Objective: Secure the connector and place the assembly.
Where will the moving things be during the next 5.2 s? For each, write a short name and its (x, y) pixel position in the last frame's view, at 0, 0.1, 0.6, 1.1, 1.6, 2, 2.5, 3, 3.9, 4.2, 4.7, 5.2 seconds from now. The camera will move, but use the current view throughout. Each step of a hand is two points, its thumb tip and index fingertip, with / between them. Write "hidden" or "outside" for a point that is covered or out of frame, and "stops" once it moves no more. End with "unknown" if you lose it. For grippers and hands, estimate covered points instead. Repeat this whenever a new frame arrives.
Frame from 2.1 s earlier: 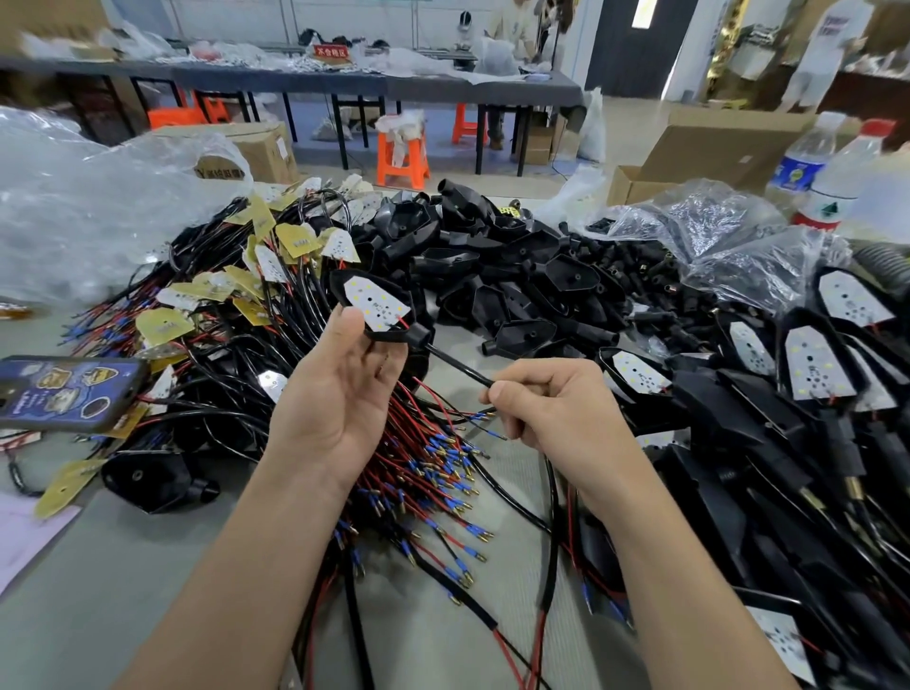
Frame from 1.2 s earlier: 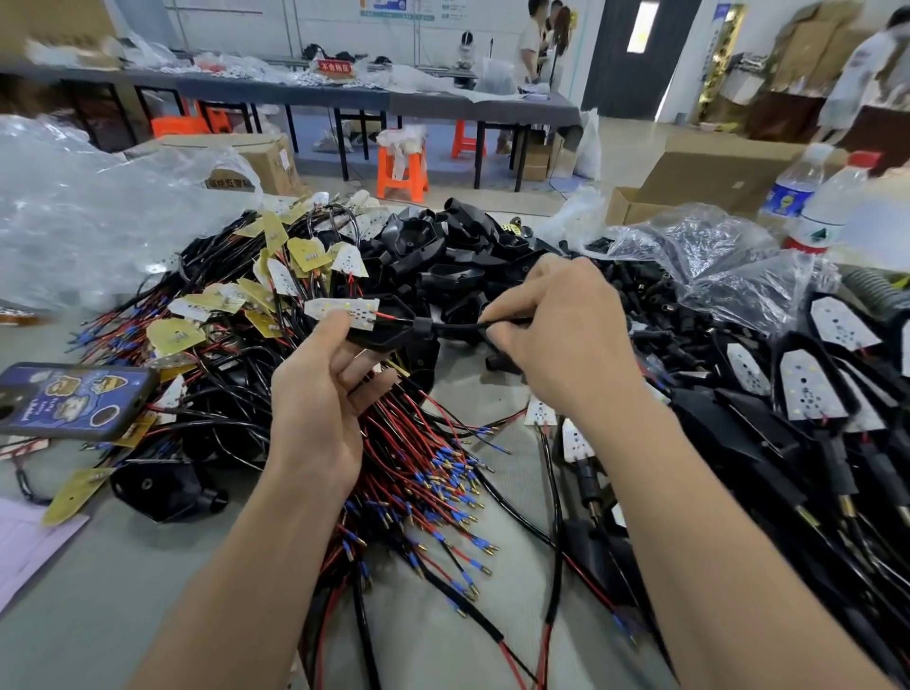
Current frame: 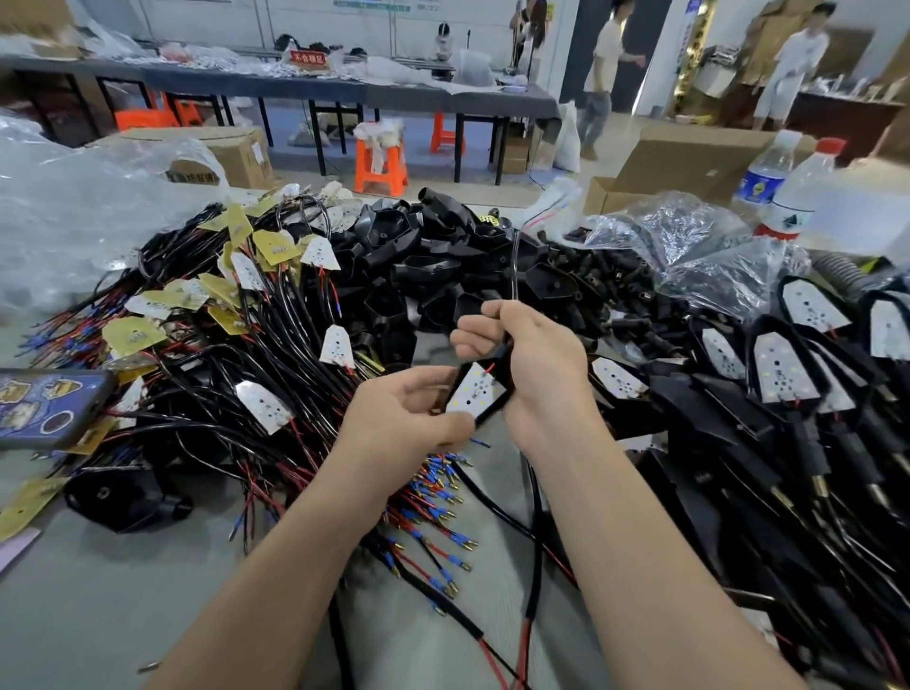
black lamp housing with white LED board and cable: (479, 391) (487, 404) (513, 423) (489, 555) (484, 586) (500, 619) (553, 663) (550, 665) (533, 653) (532, 650) (523, 644) (532, 660)
left hand: (475, 426)/(471, 380) (482, 436)/(483, 394) (518, 442)/(475, 449) (456, 389)/(457, 370) (474, 403)/(482, 409) (516, 443)/(514, 464) (457, 386)/(465, 369) (455, 382)/(463, 390) (462, 398)/(475, 409) (460, 397)/(471, 395) stops
right hand: (497, 322)/(479, 319) (498, 329)/(483, 332) (517, 346)/(488, 361) (447, 472)/(480, 491) (504, 362)/(482, 356) (529, 358)/(510, 374) (463, 396)/(461, 435) (558, 355)/(529, 355) (659, 356)/(656, 351) (632, 352)/(649, 357) (627, 307)/(624, 312) (522, 321)/(519, 309)

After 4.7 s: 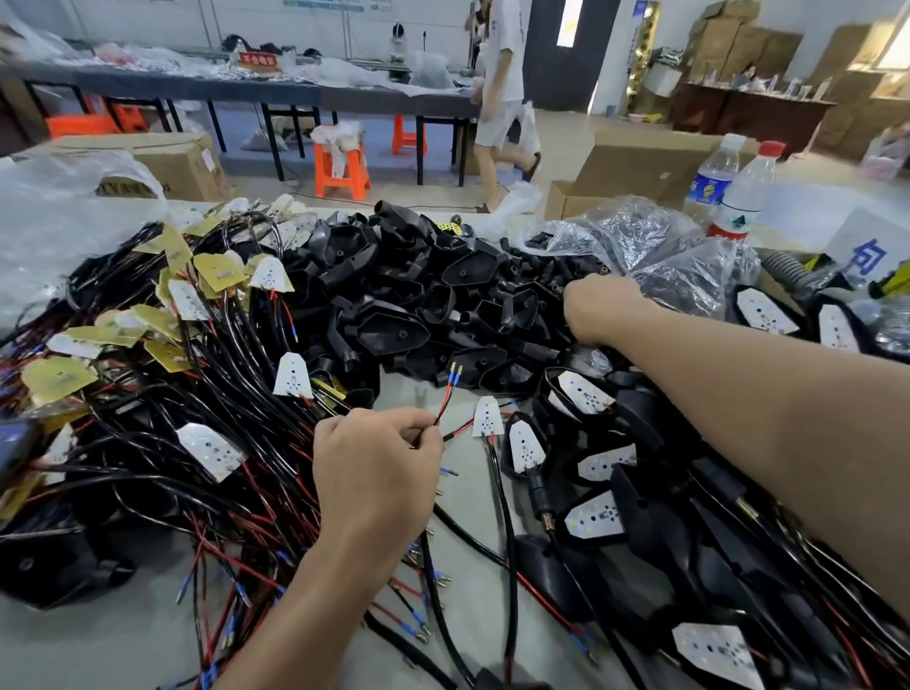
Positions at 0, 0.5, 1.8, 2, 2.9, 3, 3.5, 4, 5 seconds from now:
black lamp housing with white LED board and cable: (505, 683) outside outside outside outside outside outside outside outside
black connector stem with brass thread: hidden (477, 347) (459, 401) (472, 386) (468, 418) (471, 417) (464, 430) (494, 396) (469, 405)
left hand: (429, 422)/(441, 423) (424, 422)/(436, 419) (436, 427)/(441, 392) (453, 428)/(441, 397) (456, 446)/(450, 455) (460, 441)/(450, 440) (428, 419)/(424, 374) (418, 427)/(433, 441) (425, 402)/(444, 413)
right hand: (592, 316)/(589, 321) (488, 341)/(483, 330) (468, 401)/(465, 384) (480, 386)/(480, 371) (481, 388)/(471, 395) (489, 386)/(470, 393) (478, 396)/(457, 404) (516, 378)/(495, 378) (493, 386)/(473, 384)

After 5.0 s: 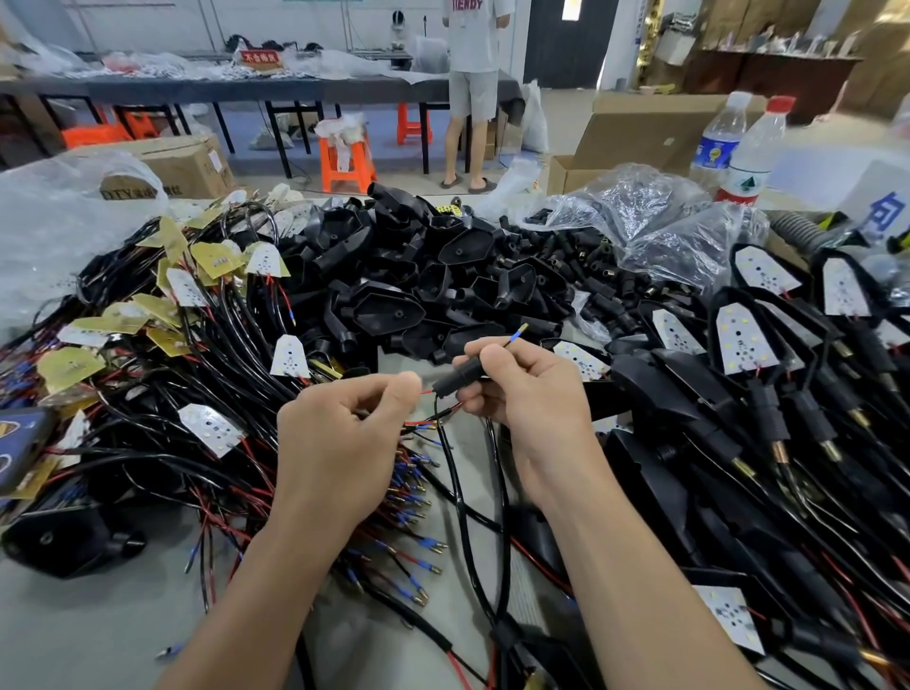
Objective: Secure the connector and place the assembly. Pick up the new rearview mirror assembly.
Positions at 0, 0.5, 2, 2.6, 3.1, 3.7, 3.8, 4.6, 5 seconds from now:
black lamp housing with white LED board and cable: (543, 657) (544, 662) (532, 678) (441, 599) (448, 538) (440, 459) (436, 450) (405, 440) (402, 430)
black connector stem with brass thread: (461, 377) (456, 383) (468, 404) (441, 414) (472, 431) (494, 374) (500, 365) (470, 385) (471, 386)
left hand: (413, 373)/(431, 382) (437, 404)/(434, 378) (473, 400)/(473, 411) (451, 403)/(474, 426) (470, 427)/(487, 456) (448, 393)/(483, 425) (443, 400)/(480, 408) (438, 446)/(450, 410) (443, 443)/(445, 399)
right hand: (485, 357)/(464, 356) (476, 360)/(459, 357) (484, 339)/(465, 347) (553, 304)/(517, 311) (531, 322)/(517, 320) (504, 334)/(501, 348) (513, 326)/(508, 341) (475, 370)/(470, 352) (476, 390)/(483, 358)

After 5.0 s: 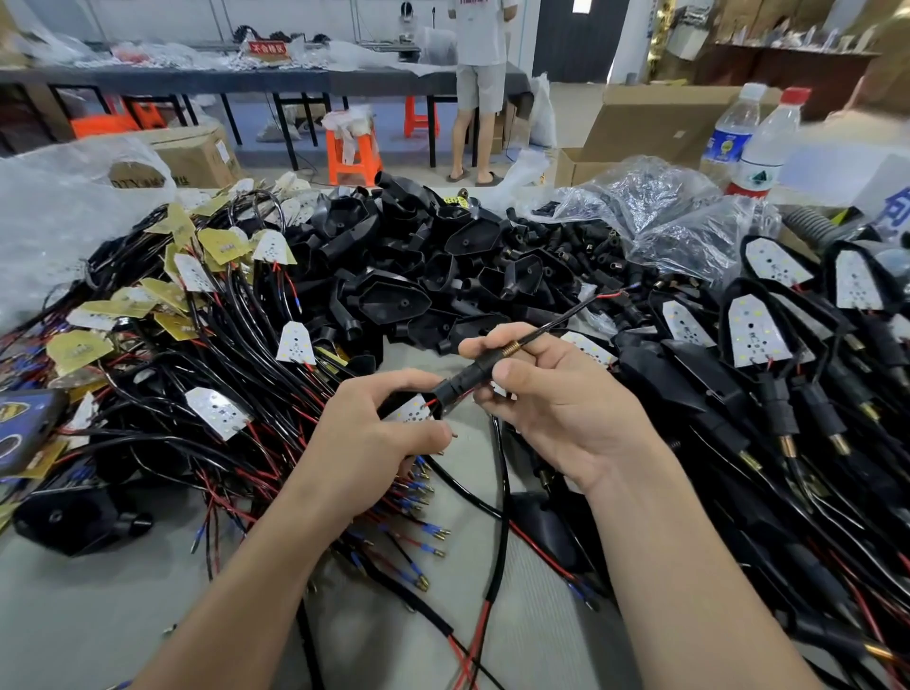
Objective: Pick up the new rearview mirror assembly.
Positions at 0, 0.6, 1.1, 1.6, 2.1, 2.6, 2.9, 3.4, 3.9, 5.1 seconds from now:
black lamp housing with white LED board and cable: (407, 415) (405, 413) (407, 405) (393, 405) (388, 412) (384, 415) (403, 383) (404, 400) (464, 317) (848, 278)
black connector stem with brass thread: (476, 373) (473, 375) (481, 365) (465, 374) (459, 381) (443, 393) (465, 352) (451, 342) (554, 280) (887, 342)
left hand: (447, 429)/(450, 386) (446, 432)/(445, 389) (450, 425)/(457, 381) (428, 432)/(441, 390) (432, 444)/(442, 410) (434, 433)/(442, 391) (411, 391)/(432, 354) (413, 364)/(439, 376) (452, 292)/(470, 297) (518, 359)/(555, 332)
right hand: (481, 377)/(489, 344) (485, 379)/(482, 353) (494, 374)/(492, 346) (479, 395)/(477, 367) (465, 397)/(460, 369) (452, 405)/(439, 380) (473, 372)/(467, 335) (459, 353)/(436, 324) (564, 274)/(544, 271) (565, 398)/(514, 345)

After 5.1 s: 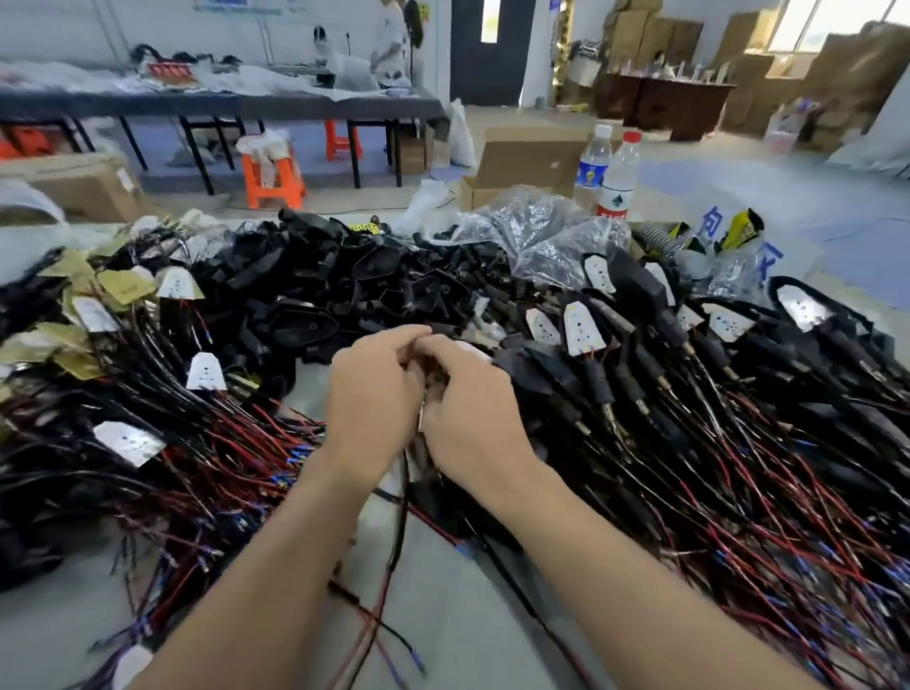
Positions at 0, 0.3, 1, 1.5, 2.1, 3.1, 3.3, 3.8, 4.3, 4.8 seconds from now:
LED board with black cable and red leads: hidden hidden (263, 378) (287, 413) (307, 387) (351, 366) (368, 356) (383, 349) (378, 337) (425, 332)
left hand: (407, 365)/(435, 340) (309, 349)/(310, 366) (266, 386)/(282, 359) (267, 360)/(257, 431) (342, 399)/(333, 434) (297, 410)/(275, 363) (306, 408)/(264, 357) (365, 402)/(378, 365) (348, 415)/(357, 401) (364, 422)/(362, 436)
right hand: (438, 392)/(396, 353) (319, 382)/(309, 358) (333, 385)/(319, 384) (343, 429)/(321, 430) (329, 377)/(313, 395) (368, 392)/(342, 397) (372, 375)/(350, 376) (394, 337)/(384, 331) (372, 356)/(351, 361) (418, 350)/(403, 344)

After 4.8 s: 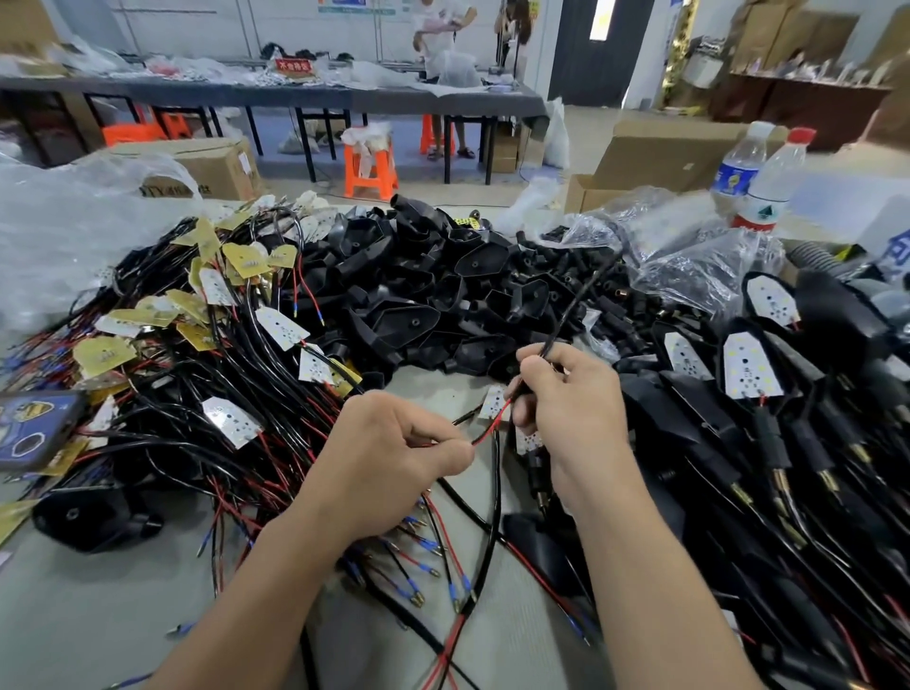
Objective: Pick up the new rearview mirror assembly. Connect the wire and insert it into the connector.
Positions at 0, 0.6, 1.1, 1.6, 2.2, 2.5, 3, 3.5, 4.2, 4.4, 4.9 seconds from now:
LED board with black cable and red leads: (547, 349) (503, 360) (492, 353) (504, 331) (533, 333) (538, 333) (547, 341) (550, 340) (521, 359) (532, 354) (497, 346)
empty black lamp housing: (402, 322) (409, 322) (402, 283) (395, 376) (447, 387) (441, 366) (442, 378) (435, 390) (449, 385) (459, 373) (458, 371)
left hand: (468, 443)/(466, 458) (383, 336)/(390, 307) (393, 291)/(400, 278) (377, 351)/(411, 395) (439, 381)/(460, 399) (437, 391)/(451, 370) (452, 389)/(463, 387) (429, 360)/(446, 420) (449, 400)/(473, 408) (432, 419)/(456, 409) (376, 378)/(403, 391)
right hand: (531, 366)/(517, 358) (478, 403)/(461, 397) (462, 397)/(466, 422) (474, 373)/(467, 366) (493, 367)/(493, 364) (492, 364)/(492, 361) (492, 356)/(506, 346) (494, 362)/(501, 356) (440, 404)/(435, 400) (441, 388)/(454, 389) (452, 367)/(485, 336)

